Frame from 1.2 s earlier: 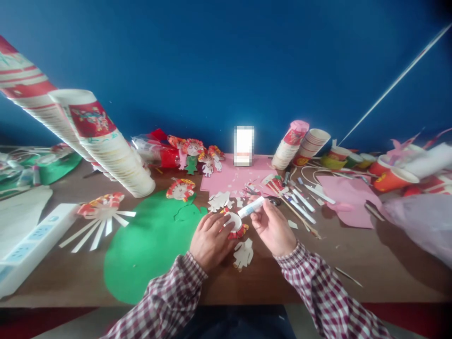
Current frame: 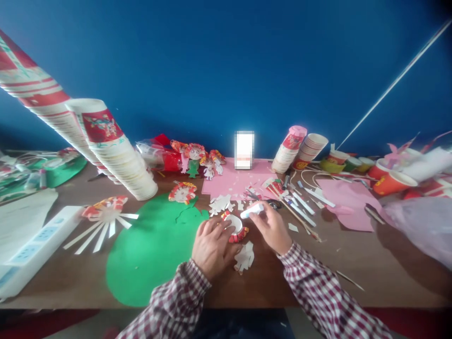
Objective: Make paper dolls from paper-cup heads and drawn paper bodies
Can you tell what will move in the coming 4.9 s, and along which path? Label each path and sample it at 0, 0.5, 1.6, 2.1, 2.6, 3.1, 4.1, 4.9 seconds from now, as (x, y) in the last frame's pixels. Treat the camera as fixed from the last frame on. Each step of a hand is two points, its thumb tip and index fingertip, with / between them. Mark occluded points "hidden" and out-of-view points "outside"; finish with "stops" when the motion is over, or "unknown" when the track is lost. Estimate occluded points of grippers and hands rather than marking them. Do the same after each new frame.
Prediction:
white and pale blue glue tube: (252, 211) (243, 214) (240, 214) (275, 209) (311, 213) (327, 221) stops
paper-cup doll head with red and yellow hair: (234, 226) (233, 227) (233, 228) (236, 229) (233, 230) (230, 238) (258, 310) (221, 241)
left hand: (241, 245)/(238, 230) (246, 247)/(239, 228) (246, 250)/(241, 229) (242, 241)/(241, 233) (232, 226)/(240, 215) (232, 226)/(232, 224) outside/(252, 319) (219, 241)/(214, 234)
right hand: (252, 213)/(251, 210) (241, 218)/(237, 212) (238, 219)/(236, 215) (275, 214)/(277, 208) (314, 216)/(317, 215) (332, 224)/(333, 224) (262, 299)/(263, 269) (250, 257)/(250, 242)

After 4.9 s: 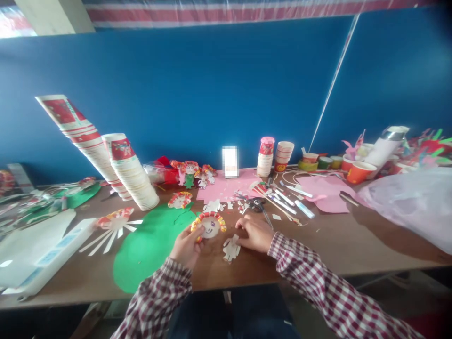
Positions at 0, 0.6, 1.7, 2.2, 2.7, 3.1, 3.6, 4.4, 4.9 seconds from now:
paper-cup doll head with red and yellow hair: (209, 225) (217, 208) (223, 199) stops
white paper doll body cutout: (232, 248) (234, 240) (230, 217) stops
left hand: (207, 226)/(204, 221) (215, 210)/(212, 207) (223, 198)/(220, 198) (225, 199)/(223, 198) stops
right hand: (237, 242)/(237, 230) (235, 244)/(231, 232) (229, 213)/(231, 206) (229, 213)/(228, 203) stops

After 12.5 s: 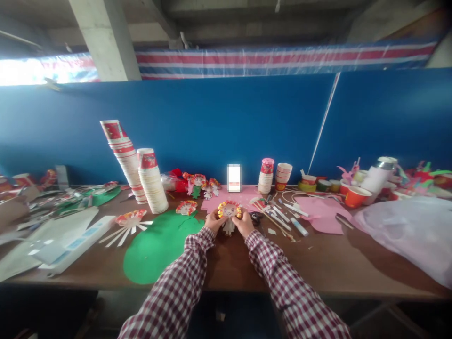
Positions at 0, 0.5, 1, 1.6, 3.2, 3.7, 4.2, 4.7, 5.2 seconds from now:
paper-cup doll head with red and yellow hair: (229, 210) (228, 211) (225, 208) (224, 208) hidden hidden (201, 186) stops
white paper doll body cutout: (229, 226) (228, 227) (227, 224) (226, 225) hidden hidden (200, 195) stops
paper-cup doll head with red and yellow hair: (186, 208) (186, 208) (186, 208) (186, 208) (186, 208) (186, 208) (186, 208) (186, 208) (200, 214)
left hand: (224, 210)/(226, 208) (224, 210)/(225, 207) (220, 208)/(223, 206) (225, 213)/(222, 210) (219, 212)/(210, 200) (221, 214)/(213, 200) (222, 214)/(217, 201) (215, 212)/(219, 210) unknown
right hand: (233, 211)/(233, 207) (232, 211)/(232, 207) (232, 209)/(233, 207) (246, 204)/(245, 204) unknown

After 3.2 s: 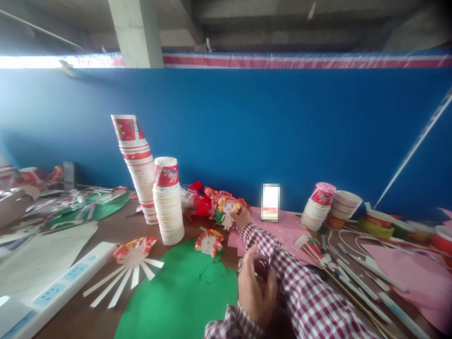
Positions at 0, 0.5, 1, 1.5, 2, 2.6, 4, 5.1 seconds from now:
paper-cup doll head with red and yellow hair: (209, 243) (209, 243) (209, 243) (209, 243) (231, 259) (268, 287) (281, 325) (278, 323)
left hand: (269, 271)/(255, 247) (273, 276)/(261, 249) (276, 277)/(266, 251) (268, 275)/(272, 270) unknown

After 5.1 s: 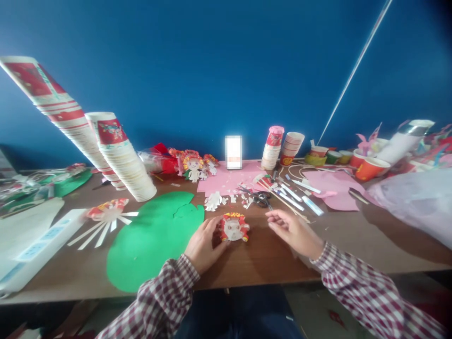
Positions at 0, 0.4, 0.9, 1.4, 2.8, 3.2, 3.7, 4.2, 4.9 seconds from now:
paper-cup doll head with red and yellow hair: (232, 228) (232, 226) (232, 203) (235, 190) (203, 186) (228, 199) (175, 204) (170, 201) (171, 204)
left hand: (228, 241)/(225, 218) (224, 235)/(226, 215) (228, 210)/(225, 197) (229, 197)/(223, 184) (206, 189)/(199, 186) (225, 204)/(219, 194) (174, 206)/(167, 200) (194, 200)/(193, 200) (211, 197)/(208, 200)
right hand: (271, 223)/(266, 216) (246, 227)/(242, 218) (242, 206)/(243, 192) (242, 195)/(246, 184) (259, 187)/(260, 183) (241, 198)/(242, 189) (233, 217)/(229, 207) (233, 219)/(228, 212) (234, 221)/(231, 218)

